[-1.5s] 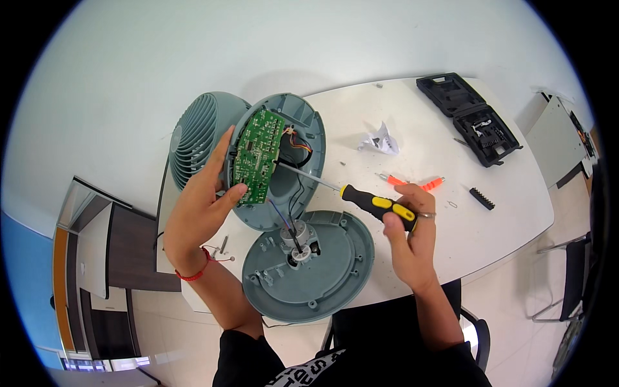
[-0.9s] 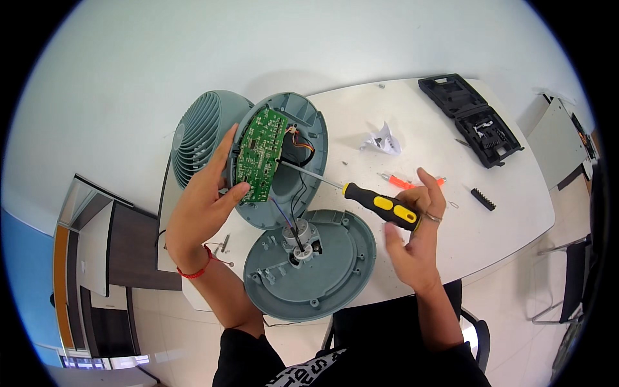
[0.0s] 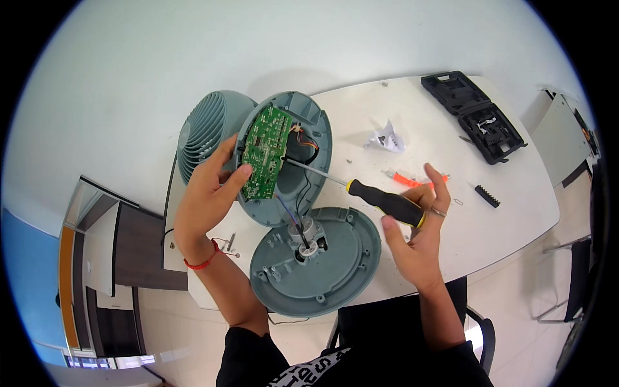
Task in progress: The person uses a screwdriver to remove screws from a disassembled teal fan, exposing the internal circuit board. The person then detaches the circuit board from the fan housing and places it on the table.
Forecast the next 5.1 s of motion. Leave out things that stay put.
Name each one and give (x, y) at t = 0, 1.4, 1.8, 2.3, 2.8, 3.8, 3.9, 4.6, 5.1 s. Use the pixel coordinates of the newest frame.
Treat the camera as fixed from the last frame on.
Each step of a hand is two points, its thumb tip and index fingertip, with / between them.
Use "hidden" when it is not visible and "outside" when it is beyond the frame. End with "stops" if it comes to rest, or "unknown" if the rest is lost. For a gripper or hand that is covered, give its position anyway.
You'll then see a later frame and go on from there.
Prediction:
black and yellow screwdriver: (354, 187) (357, 185) (359, 185) (357, 187) (371, 190) (491, 276) (508, 279) (464, 234) (441, 161)
green circuit board: (265, 152) (263, 151) (265, 151) (270, 149) (268, 136) (263, 153) stops
left hand: (248, 168)/(242, 131) (238, 164)/(239, 136) (238, 164)/(240, 134) (264, 169)/(277, 129) (276, 162)/(282, 154) (403, 280)/(411, 273) (431, 270)/(434, 261) (341, 292)/(307, 264) (332, 303)/(332, 296)
right hand: (388, 212)/(420, 167) (398, 220)/(416, 167) (394, 204)/(425, 162) (397, 226)/(409, 171) (391, 200)/(395, 198) (522, 265)/(518, 245) (535, 274)/(535, 258) (489, 249)/(483, 242) (455, 181)/(462, 176)

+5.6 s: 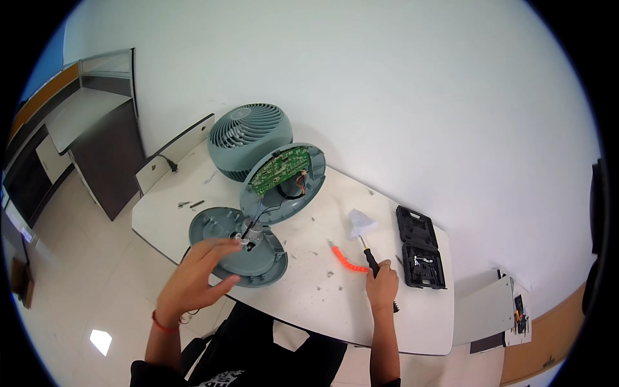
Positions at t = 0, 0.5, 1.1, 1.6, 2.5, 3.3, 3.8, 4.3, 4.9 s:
black and yellow screwdriver: (368, 253) (380, 256) (394, 258) hidden hidden hidden hidden hidden hidden
green circuit board: (280, 169) (287, 168) (283, 166) (294, 165) (287, 162) (287, 164) (287, 164) (289, 158) (295, 169)
left hand: (230, 280)/(236, 256) (263, 194)/(263, 193) (253, 185)/(255, 181) (264, 179)/(272, 177) (254, 166)/(265, 173) (265, 160)/(233, 185) (264, 163)/(237, 175) (258, 171)/(237, 172) (267, 174)/(235, 174)
right hand: (371, 271)/(379, 268) (332, 160)/(331, 157) (314, 145)/(312, 148) (320, 142)/(324, 147) (308, 141)/(318, 148) (292, 143)/(320, 135) (298, 142)/(321, 137) (301, 137)/(308, 137) (309, 144)/(308, 143)

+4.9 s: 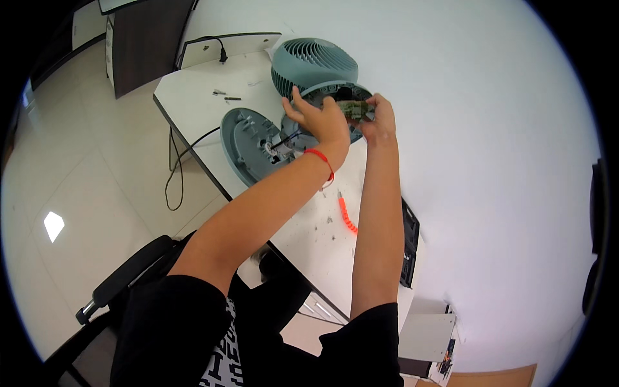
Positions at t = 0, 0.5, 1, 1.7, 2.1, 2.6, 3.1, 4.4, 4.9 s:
black and yellow screwdriver: hidden hidden hidden (386, 223) (412, 222) (401, 178) (375, 165) (375, 159) (381, 157)
green circuit board: (352, 110) (342, 118) (333, 111) (328, 114) stops
left hand: (323, 101)/(291, 86) (328, 114)/(303, 98) (304, 106)/(306, 101) (282, 110)/(288, 101) (301, 56)/(311, 54) (331, 81)/(346, 74) (314, 88)/(336, 91) (319, 94)/(334, 95) (319, 90)/(349, 96)
right hand: (367, 99)/(366, 98) (369, 111)/(370, 110) (372, 111)/(365, 109) (376, 236)/(385, 230) (396, 237)/(401, 237) (369, 213)/(370, 210) (352, 204)/(353, 203) (352, 200)/(354, 198) (347, 199)/(364, 197)

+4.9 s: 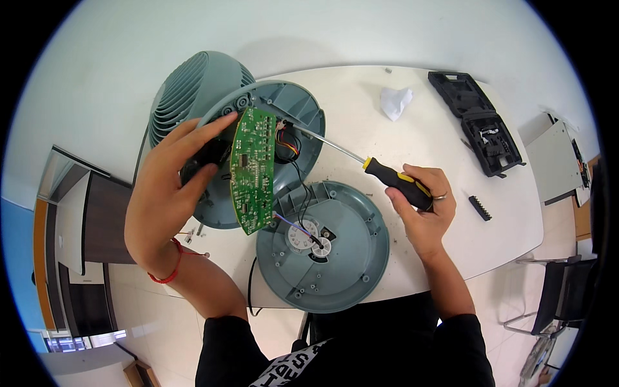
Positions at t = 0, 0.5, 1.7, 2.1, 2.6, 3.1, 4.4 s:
black and yellow screwdriver: (372, 166) (359, 173) (368, 161) (367, 163) (365, 166) (363, 169) (368, 169)
right hand: (391, 189)/(406, 169) (378, 209)/(403, 186) (402, 189)/(427, 151) (405, 198)/(430, 159) (407, 204)/(429, 163) (390, 214)/(420, 173) (405, 195)/(449, 158)

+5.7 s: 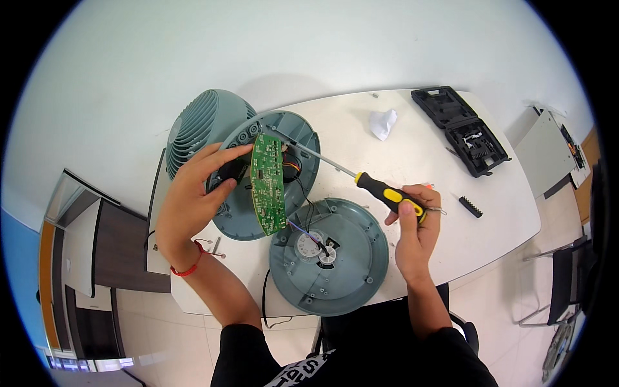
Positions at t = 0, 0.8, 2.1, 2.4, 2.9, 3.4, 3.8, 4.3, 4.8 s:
black and yellow screwdriver: (363, 181) (309, 145) (304, 137) (298, 140) (316, 133) (352, 163) (391, 197) (378, 194) (304, 193)
green circuit board: (268, 185) (267, 183) (268, 182) (263, 187) (273, 181) (274, 191) (271, 195) (267, 210) (267, 210)
teal fan body: (243, 155) (239, 158) (246, 156) (242, 158) (237, 156) (242, 153) (243, 154) (234, 156) (223, 163)
left hand: (229, 184)/(249, 146) (236, 182)/(242, 169) (252, 170)/(243, 174) (246, 176)/(236, 182) (257, 173)/(247, 177) (254, 183)/(247, 189) (249, 194)/(247, 196) (202, 153)/(210, 144) (230, 185)/(235, 153)
right hand: (402, 201)/(406, 186) (299, 151)/(307, 153) (286, 148)/(288, 153) (283, 151)/(284, 160) (298, 142)/(300, 154) (344, 178)/(341, 180) (395, 220)/(389, 200) (403, 226)/(405, 186) (348, 204)/(338, 179)

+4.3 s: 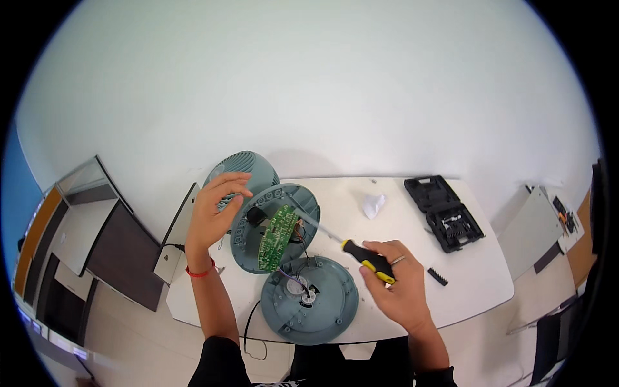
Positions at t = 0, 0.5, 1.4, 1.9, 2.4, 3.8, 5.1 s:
black and yellow screwdriver: (349, 247) (302, 236) (356, 272) (267, 204) (265, 211) (259, 213) (278, 195)
teal fan body: (261, 205) (250, 209) (252, 209) (248, 208) (244, 211) (253, 208) (247, 229)
left hand: (241, 197)/(247, 192) (250, 225)/(259, 204) (253, 221)/(257, 206) (261, 222)/(264, 201) (253, 236)/(260, 209) (250, 229)/(257, 211) (248, 228)/(248, 219)
right hand: (364, 271)/(368, 244) (327, 247)/(323, 231) (361, 292)/(363, 275) (267, 217)/(277, 206) (266, 227)/(276, 217) (267, 226)/(275, 216) (267, 222)/(283, 212)

